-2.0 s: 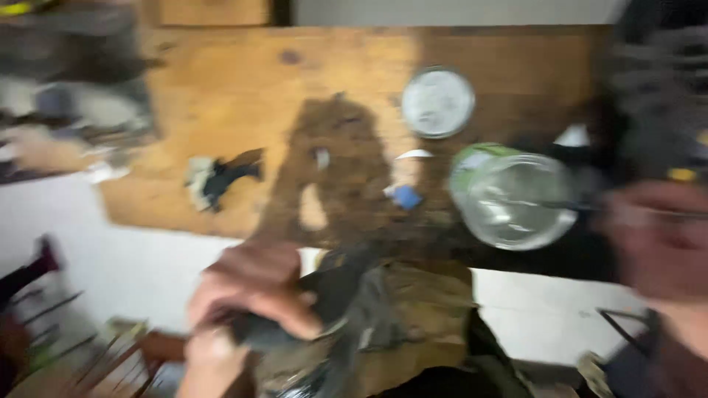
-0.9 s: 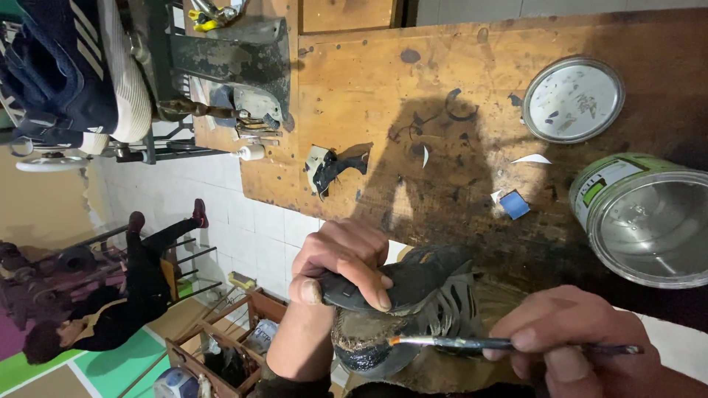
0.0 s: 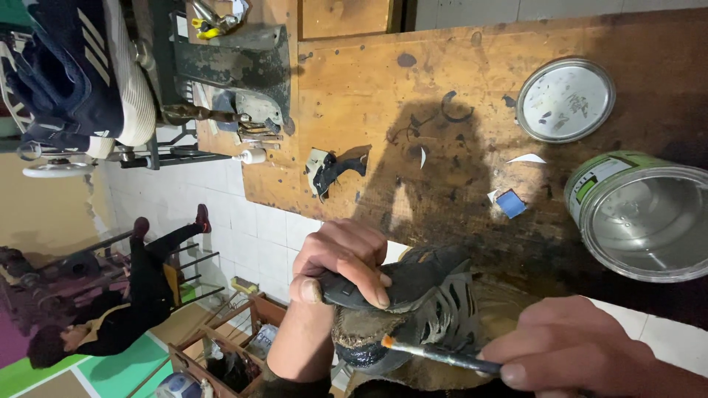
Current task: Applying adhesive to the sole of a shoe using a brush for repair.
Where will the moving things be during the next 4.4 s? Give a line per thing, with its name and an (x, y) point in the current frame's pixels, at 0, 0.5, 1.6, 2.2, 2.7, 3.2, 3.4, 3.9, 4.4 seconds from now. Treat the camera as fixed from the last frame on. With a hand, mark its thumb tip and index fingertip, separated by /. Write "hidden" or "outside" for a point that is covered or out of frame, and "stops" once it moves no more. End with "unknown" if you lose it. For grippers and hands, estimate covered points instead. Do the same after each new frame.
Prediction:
grey hiking shoe with loose sole: (403, 307) (407, 310) (410, 302) (410, 304) (406, 308) (413, 303) (414, 298) (473, 293) (445, 283)
thin black-handled brush: (498, 369) (494, 373) (540, 362) (504, 356) (503, 371) (588, 385) (668, 372) outside outside
left hand: (315, 290)/(376, 295) (316, 289)/(378, 297) (321, 275)/(378, 286) (320, 276)/(380, 287) (322, 278)/(386, 290) (323, 276)/(386, 289) (323, 277)/(386, 291) (385, 270)/(419, 298) (360, 270)/(413, 292)
right hand: (523, 388)/(516, 367) (507, 389)/(508, 378) (573, 390)/(577, 373) (515, 377)/(521, 362) (519, 391)/(523, 382) (686, 348)/outside outside outside outside

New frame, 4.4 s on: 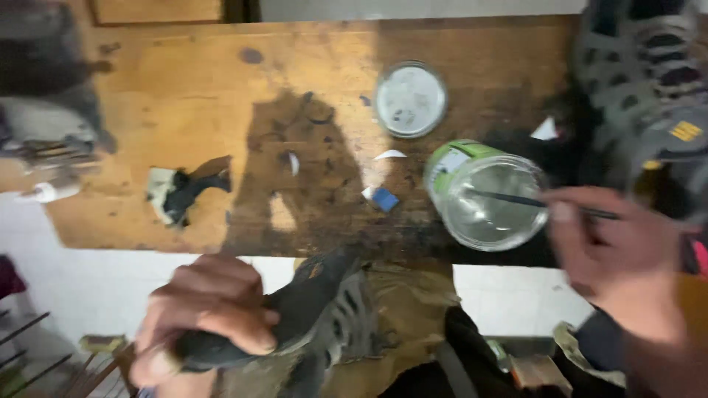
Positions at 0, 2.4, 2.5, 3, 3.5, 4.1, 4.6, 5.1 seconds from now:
grey hiking shoe with loose sole: (299, 326) (280, 363) (282, 359) (296, 360) (300, 358) (289, 368) (284, 377) (305, 378)
thin black-handled brush: (539, 203) (408, 372) (411, 368) (390, 388) (385, 372) (422, 373) hidden hidden
left hand: (175, 354)/(266, 344) (206, 377)/(301, 353) (202, 379)/(301, 354) (205, 378)/(302, 347) (210, 378)/(300, 346) (216, 382)/(309, 349) outside/(327, 369) outside/(338, 363)
right hand: (573, 210)/(564, 197) (484, 368)/(460, 351) (464, 375)/(443, 349) outside/(408, 397) (417, 395)/outside (464, 395)/(444, 375) unknown

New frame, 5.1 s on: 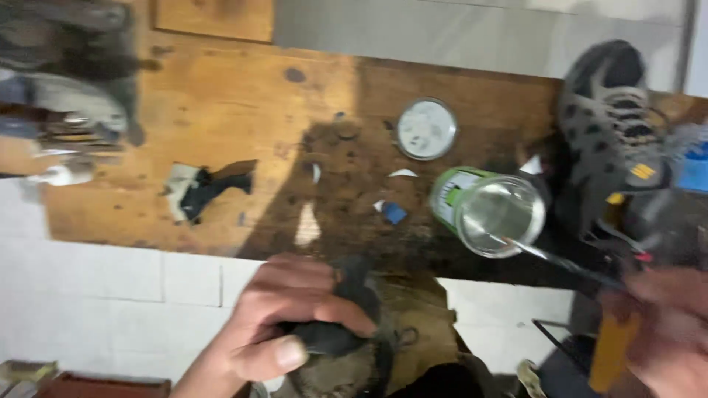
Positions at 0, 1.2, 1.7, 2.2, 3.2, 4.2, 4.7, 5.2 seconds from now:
grey hiking shoe with loose sole: (343, 337) (327, 381) (328, 381) (330, 388) (337, 386) (338, 379) (349, 366) (352, 352)
thin black-handled brush: hidden hidden (504, 354) (451, 367) outside (412, 389) (436, 387) (454, 364)
left hand: (307, 350)/(363, 333) (305, 378)/(361, 349) (300, 367)/(355, 337) (305, 387)/(361, 353) (312, 378)/(365, 344) (304, 379)/(362, 339) (303, 368)/(364, 326) (306, 335)/(366, 297)

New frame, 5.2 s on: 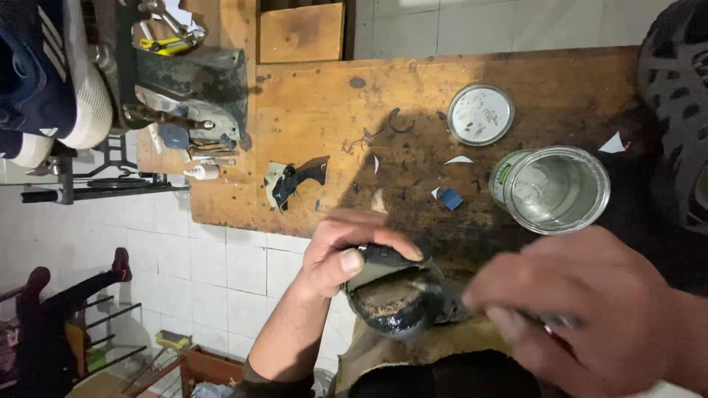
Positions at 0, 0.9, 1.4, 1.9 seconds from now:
grey hiking shoe with loose sole: (396, 291) (393, 278) (393, 280) (399, 274)
thin black-handled brush: (487, 301) (579, 269) (609, 312) (595, 300)
left hand: (357, 264)/(410, 254) (347, 213)/(403, 208) (347, 188)/(408, 197) (352, 194)/(412, 195)
right hand: (500, 318)/(477, 299) (643, 319)/(627, 281) (667, 353)/(656, 312) (641, 333)/(623, 302)

